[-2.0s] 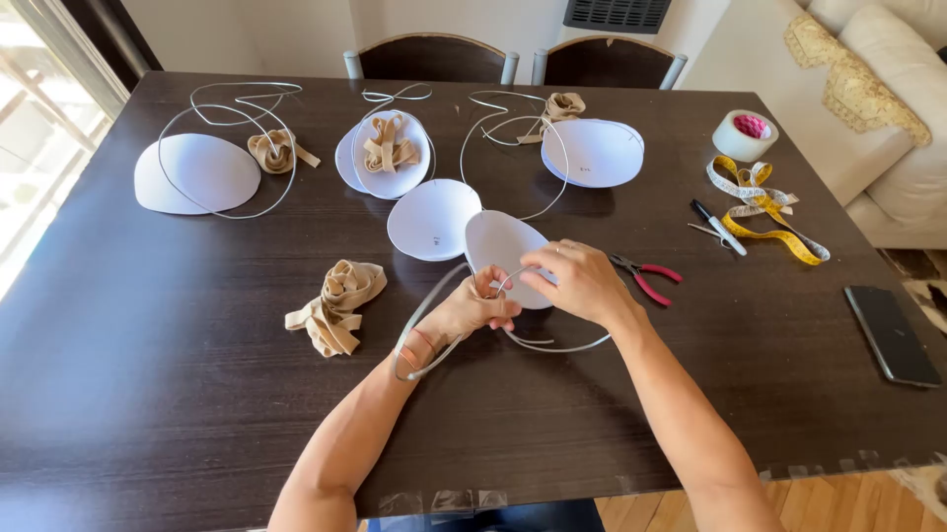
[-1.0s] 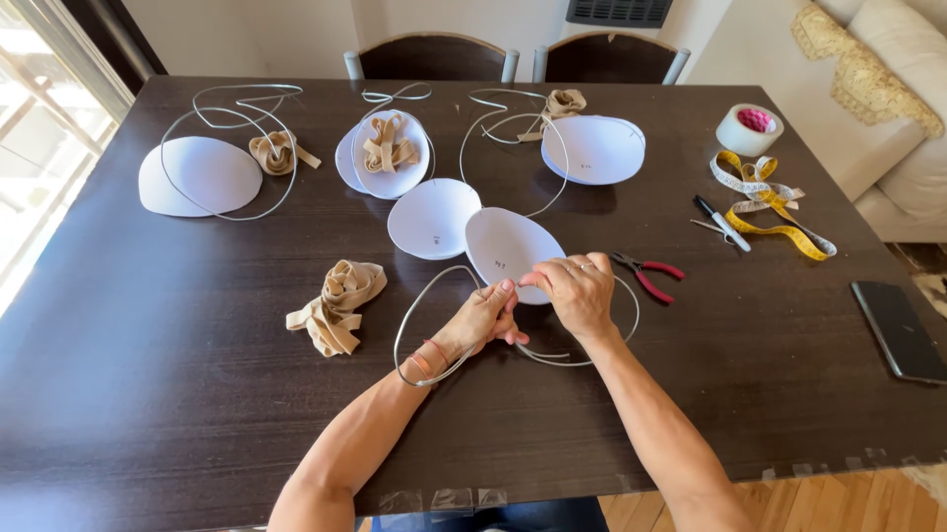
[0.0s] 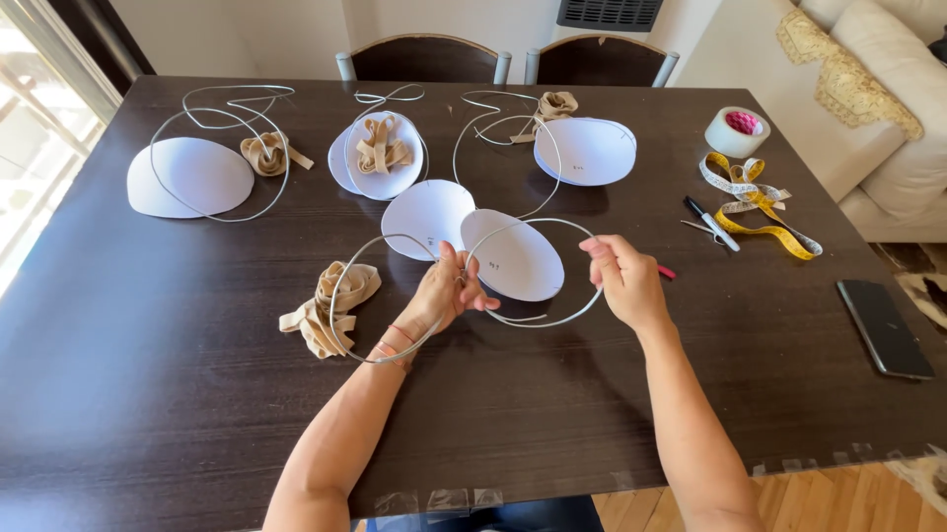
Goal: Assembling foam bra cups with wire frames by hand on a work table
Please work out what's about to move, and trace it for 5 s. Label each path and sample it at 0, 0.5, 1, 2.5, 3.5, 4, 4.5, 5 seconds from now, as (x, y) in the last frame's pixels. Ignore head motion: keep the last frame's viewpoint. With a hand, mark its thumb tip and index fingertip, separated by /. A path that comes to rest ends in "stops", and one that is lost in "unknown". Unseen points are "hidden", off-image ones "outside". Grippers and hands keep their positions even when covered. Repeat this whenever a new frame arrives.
double-loop metal wire frame: (466, 276) (472, 272) (465, 263) (433, 247) (463, 270) (468, 255) (479, 265) (454, 256)
white foam bra cup: (512, 256) (512, 256) (512, 256) (512, 256) (539, 262) (561, 231) (565, 251) (530, 257)
left hand: (441, 241)/(476, 274) (485, 276)/(488, 280) (479, 252)/(477, 265) (445, 236)/(442, 246) (470, 269)/(461, 273) (485, 253)/(474, 259) (497, 257)/(487, 263) (465, 259)/(456, 264)
right hand: (595, 245)/(584, 247) (614, 239)/(600, 237) (545, 270)/(548, 267) (561, 263)/(584, 252) (587, 248)/(597, 243) (542, 264)/(550, 254) (503, 282)/(517, 268) (620, 249)/(556, 230)

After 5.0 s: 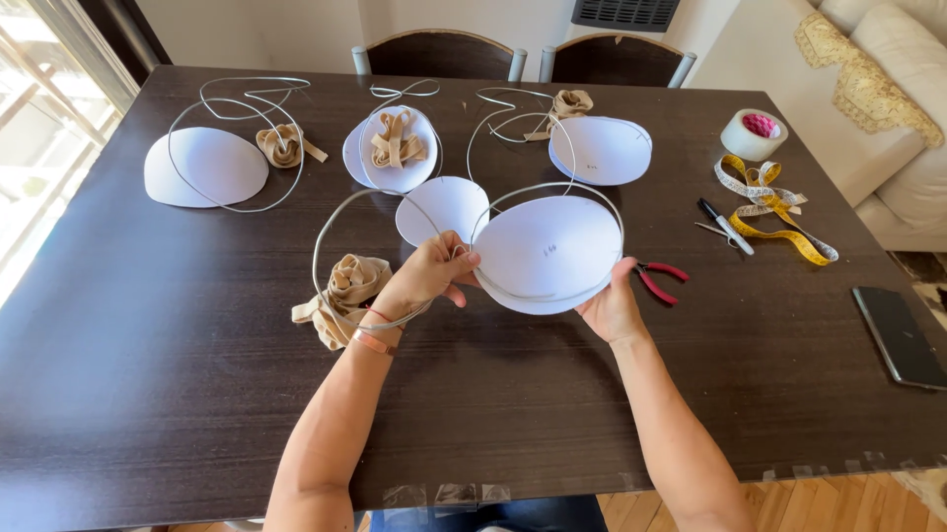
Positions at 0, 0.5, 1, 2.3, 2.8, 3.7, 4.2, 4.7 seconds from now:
right hand: (637, 249)/(572, 229) (616, 248)/(586, 240) (630, 248)/(595, 231) (624, 249)/(585, 229) (647, 248)/(586, 222) (616, 246)/(565, 243) (606, 265)/(655, 237) (591, 365)/(591, 336)

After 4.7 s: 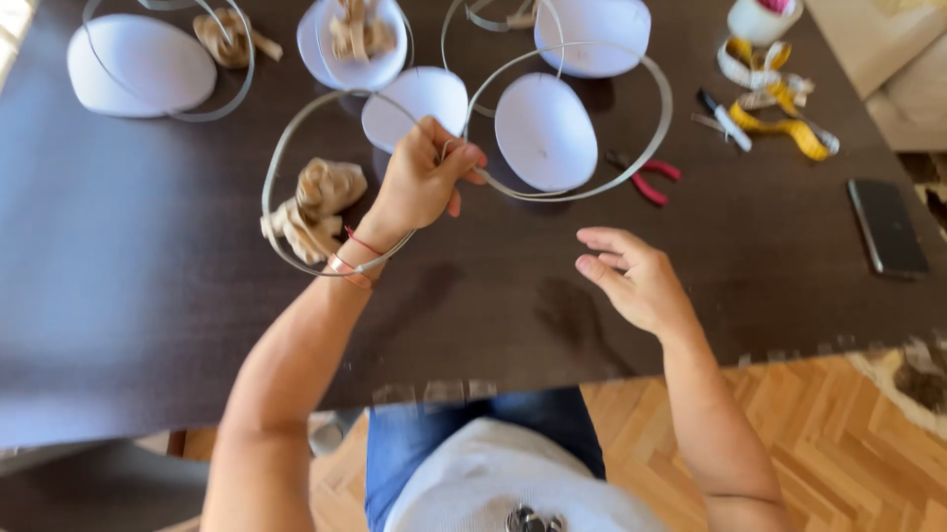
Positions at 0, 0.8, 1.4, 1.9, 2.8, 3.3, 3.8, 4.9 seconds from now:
double-loop metal wire frame: (460, 151) (463, 271) (461, 267) (463, 239) (480, 187) (463, 170) (488, 161) (481, 161)
small piece of clear tape: (482, 389) (482, 389) (502, 402) (552, 234) (519, 158) (528, 146) (564, 83) (550, 59)
left hand: (471, 150)/(462, 152) (479, 269)/(470, 271) (477, 266)/(468, 267) (475, 233)/(468, 234) (462, 183)/(478, 181) (471, 182)/(485, 182) (472, 176)/(482, 183) (469, 183)/(478, 190)
right hand: (583, 265)/(583, 236) (499, 406)/(494, 407) (506, 414)/(507, 420) (541, 281)/(556, 249) (497, 221)/(518, 181) (482, 222)/(526, 161) (502, 161)/(553, 90) (493, 159)/(554, 68)

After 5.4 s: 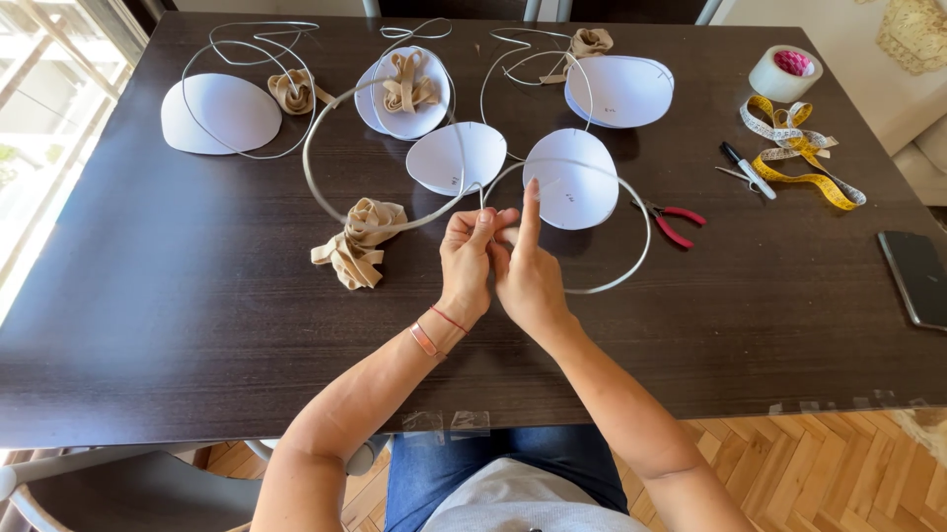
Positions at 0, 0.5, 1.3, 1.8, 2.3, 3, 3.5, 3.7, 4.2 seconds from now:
double-loop metal wire frame: (484, 199) (502, 204) (508, 241) (489, 229) (493, 241) (498, 244) (557, 215) (575, 207) (582, 208)
small piece of clear tape: (539, 177) (563, 142) (538, 166) (559, 193) (507, 235) (509, 238) (574, 203) (592, 200) (603, 196)
left hand: (489, 209)/(493, 216) (476, 230)/(477, 218) (512, 247)/(514, 241) (491, 226)/(493, 226) (490, 229)/(492, 233) (493, 230)/(495, 234) (557, 194)/(558, 199) (574, 189)/(574, 195) (576, 183)/(576, 189)
right hand: (494, 246)/(537, 183) (540, 229)/(558, 143) (555, 256)/(533, 181) (557, 195)/(560, 201) (513, 232)/(515, 247) (507, 234)/(521, 241) (570, 205)/(581, 192) (594, 202)/(603, 188) (612, 199)/(625, 201)

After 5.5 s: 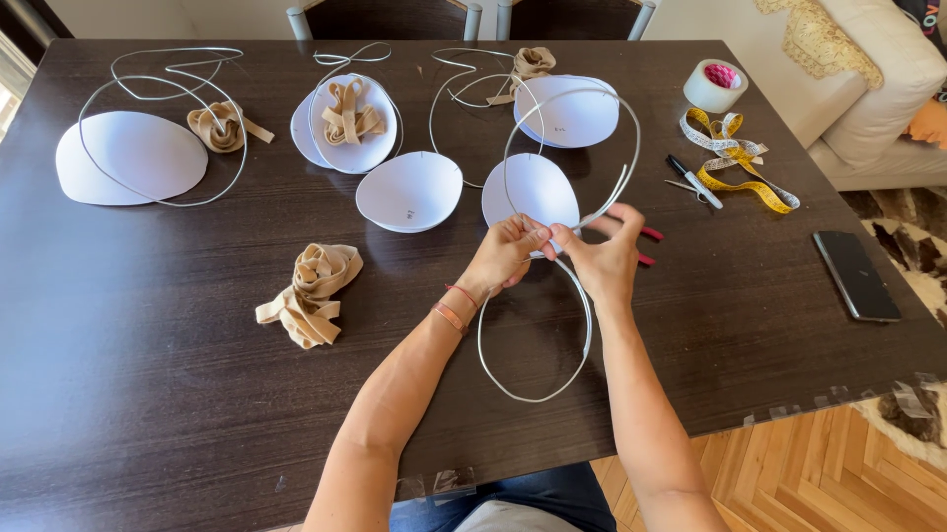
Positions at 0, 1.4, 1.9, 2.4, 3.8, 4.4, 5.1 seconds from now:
double-loop metal wire frame: (547, 244) (555, 253) (562, 245) (537, 218) (519, 196) (510, 229) (496, 231)
small piece of clear tape: (562, 232) (573, 248) (580, 237) hidden hidden hidden hidden
left hand: (548, 229)/(546, 237) (550, 216)/(558, 237) (543, 243)/(552, 190) (546, 225)/(541, 232) (523, 187)/(530, 216) (529, 239)/(520, 263) (499, 232)/(492, 256)
right hand: (558, 229)/(610, 210) (566, 252)/(569, 246) (572, 234)/(572, 233) (544, 217)/(547, 221) (535, 203)/(611, 142) (543, 200)/(501, 267) (507, 239)/(510, 236)

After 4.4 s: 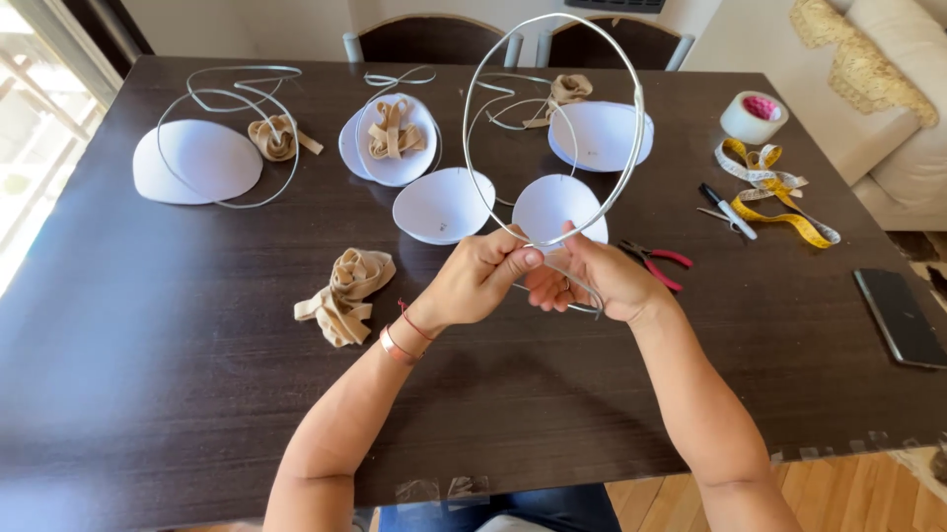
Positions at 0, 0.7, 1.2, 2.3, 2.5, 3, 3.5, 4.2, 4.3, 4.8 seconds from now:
double-loop metal wire frame: (536, 247) (522, 248) (509, 234) (517, 240) (516, 238) (515, 239) (551, 219) (548, 243) stops
left hand: (554, 256)/(544, 279) (525, 250)/(517, 272) (504, 230)/(505, 257) (521, 236)/(519, 263) (521, 235)/(521, 259) (510, 236)/(511, 263) (493, 231)/(492, 233) (464, 211)/(481, 187) (396, 205)/(466, 173) (448, 201)/(471, 200)
right hand: (570, 221)/(525, 283) (532, 256)/(536, 253) (515, 298)/(520, 264) (532, 260)/(524, 262) (528, 254)/(526, 245) (537, 259)/(526, 248) (561, 246)/(553, 241) (554, 261)/(537, 272) (542, 258)/(540, 271) (547, 248)/(552, 247)

